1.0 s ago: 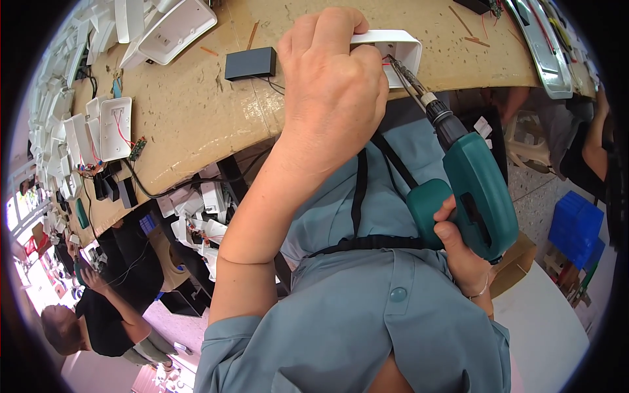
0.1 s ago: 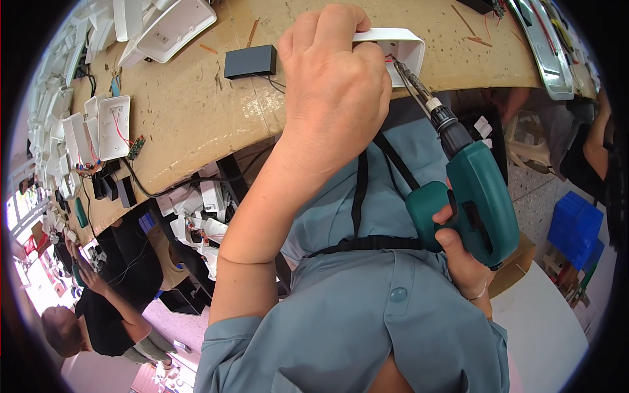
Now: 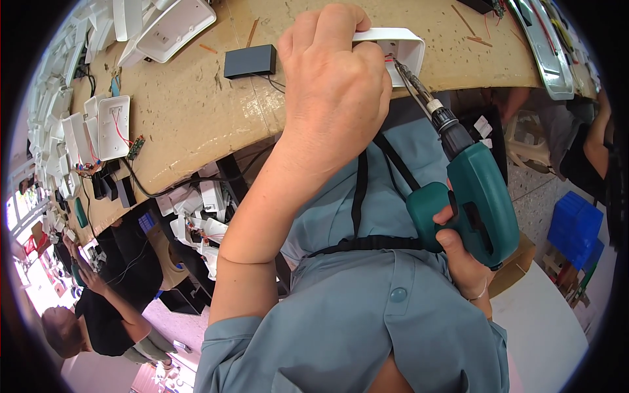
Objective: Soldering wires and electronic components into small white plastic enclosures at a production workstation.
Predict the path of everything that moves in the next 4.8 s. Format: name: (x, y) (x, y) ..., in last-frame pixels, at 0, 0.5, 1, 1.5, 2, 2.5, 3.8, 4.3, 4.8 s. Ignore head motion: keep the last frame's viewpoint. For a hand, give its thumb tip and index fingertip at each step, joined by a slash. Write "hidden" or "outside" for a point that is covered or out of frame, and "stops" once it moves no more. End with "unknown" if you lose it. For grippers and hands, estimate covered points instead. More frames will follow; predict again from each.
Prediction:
green soldering gun: (475, 193) (521, 185) (518, 168) (468, 89) (468, 87) (504, 116) (493, 171) stops
white plastic enclosure: (391, 56) (391, 55) (370, 51) (370, 51) (370, 51) (386, 55) stops
small black box: (251, 62) (252, 70) (249, 70) (262, 76) (262, 79) (258, 83) stops
red wire: hidden hidden (393, 100) (423, 103) (401, 70) (384, 56) (382, 46) stops
left hand: (372, 60)/(372, 55) (375, 68)/(371, 58) (365, 98)/(375, 77) (395, 101)/(399, 93) (378, 77)/(385, 73) (362, 65)/(367, 65) (356, 57)/(356, 68) (361, 55)/(362, 54) (359, 56)/(359, 59)
right hand: (432, 234)/(454, 199) (483, 233)/(504, 161) (498, 210)/(501, 136) (494, 114)/(448, 52) (494, 113)/(442, 50) (517, 164)/(481, 87) (466, 216)/(476, 167) (459, 210)/(471, 168) (462, 211)/(474, 165)

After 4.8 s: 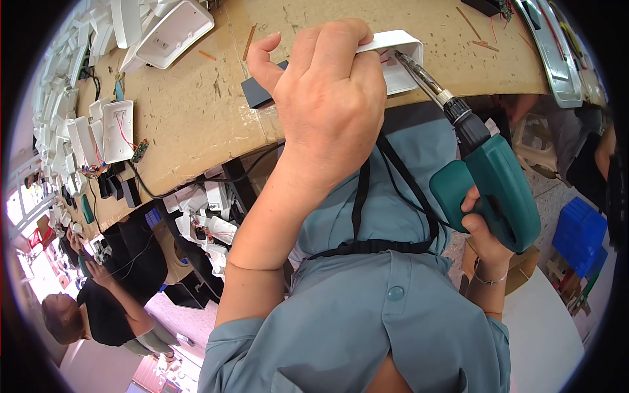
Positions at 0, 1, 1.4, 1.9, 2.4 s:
green soldering gun: (493, 180) (493, 179) (493, 179) (494, 183) (514, 193)
white plastic enclosure: (389, 63) (386, 62) (388, 63) (388, 61) (383, 51)
red wire: (384, 53) (382, 53) (383, 54) (384, 52) (377, 42)
left hand: (360, 63)/(360, 66) (354, 64)/(356, 75) (362, 62)/(363, 63) (362, 61)/(363, 61) (369, 51)/(365, 45)
right hand: (460, 222)/(475, 175) (457, 221)/(478, 170) (458, 220)/(480, 172) (455, 224)/(483, 177) (470, 241)/(498, 176)

